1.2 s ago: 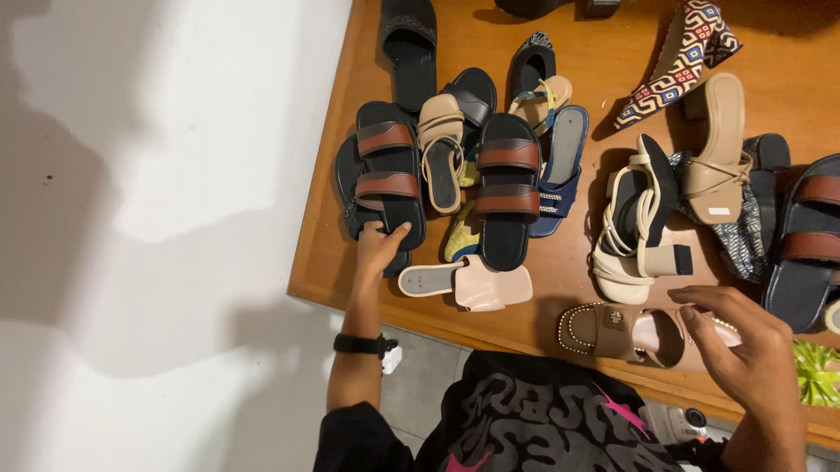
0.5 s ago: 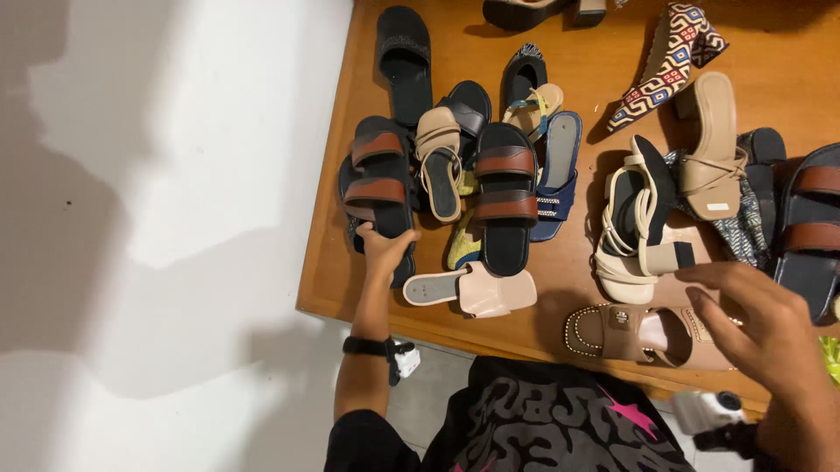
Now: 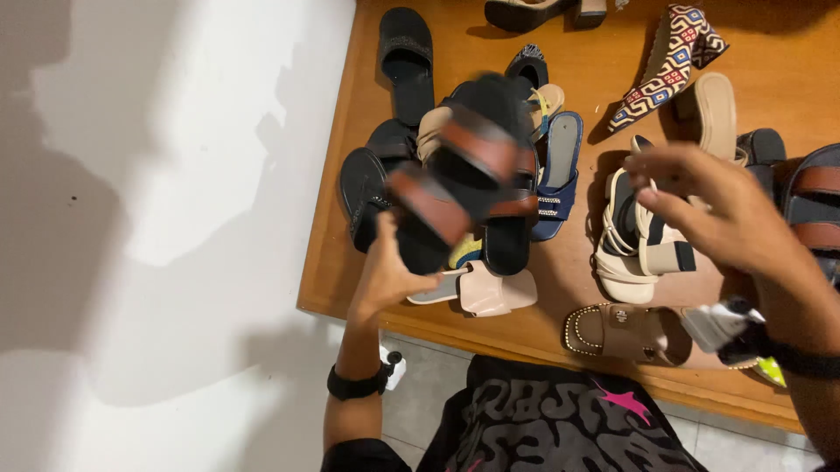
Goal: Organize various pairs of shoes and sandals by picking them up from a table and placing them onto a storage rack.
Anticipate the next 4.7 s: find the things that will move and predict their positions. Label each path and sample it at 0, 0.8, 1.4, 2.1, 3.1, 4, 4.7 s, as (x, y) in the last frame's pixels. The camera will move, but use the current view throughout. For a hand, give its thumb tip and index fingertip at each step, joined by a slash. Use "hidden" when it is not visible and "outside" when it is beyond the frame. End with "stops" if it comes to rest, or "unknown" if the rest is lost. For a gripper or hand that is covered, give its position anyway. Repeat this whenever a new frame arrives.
black slide sandal with two brown straps: (458, 174) (652, 161) (545, 195) (512, 201) (502, 238) (582, 359) outside
black slide sandal with two brown straps: (509, 210) (495, 206) (476, 231) (468, 248) (494, 296) outside outside
left hand: (439, 267)/(393, 205) (489, 203)/(464, 184) (475, 206)/(470, 196) (457, 195)/(462, 174) (491, 257)/(473, 223) (577, 390)/(565, 331) outside
right hand: (648, 193)/(643, 160) (753, 177)/(743, 161) (624, 232)/(619, 207) (567, 245)/(562, 221) (560, 279)/(562, 261) (604, 439)/(607, 391) outside

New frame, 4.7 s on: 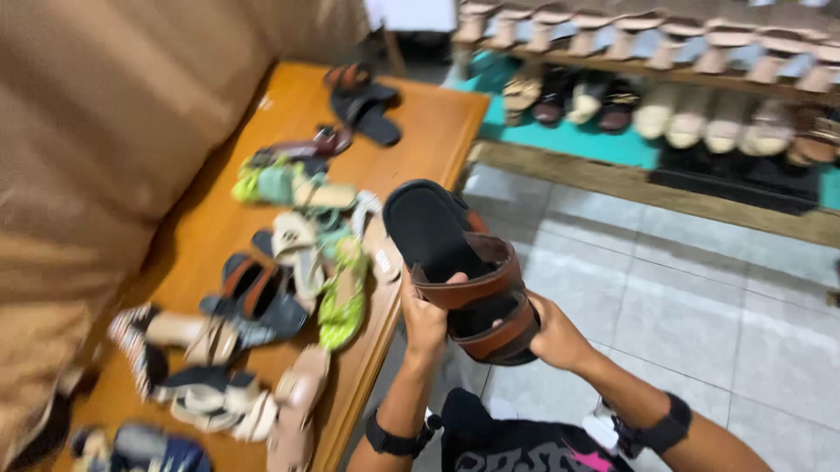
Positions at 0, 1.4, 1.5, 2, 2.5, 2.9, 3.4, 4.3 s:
black slide sandal with two brown straps: (459, 273) outside outside outside outside outside outside outside
black slide sandal with two brown straps: (467, 281) outside outside outside outside outside hidden hidden
left hand: (464, 278)/(432, 245) outside outside outside outside outside outside outside
right hand: (503, 330)/(495, 300) outside outside outside outside outside outside outside

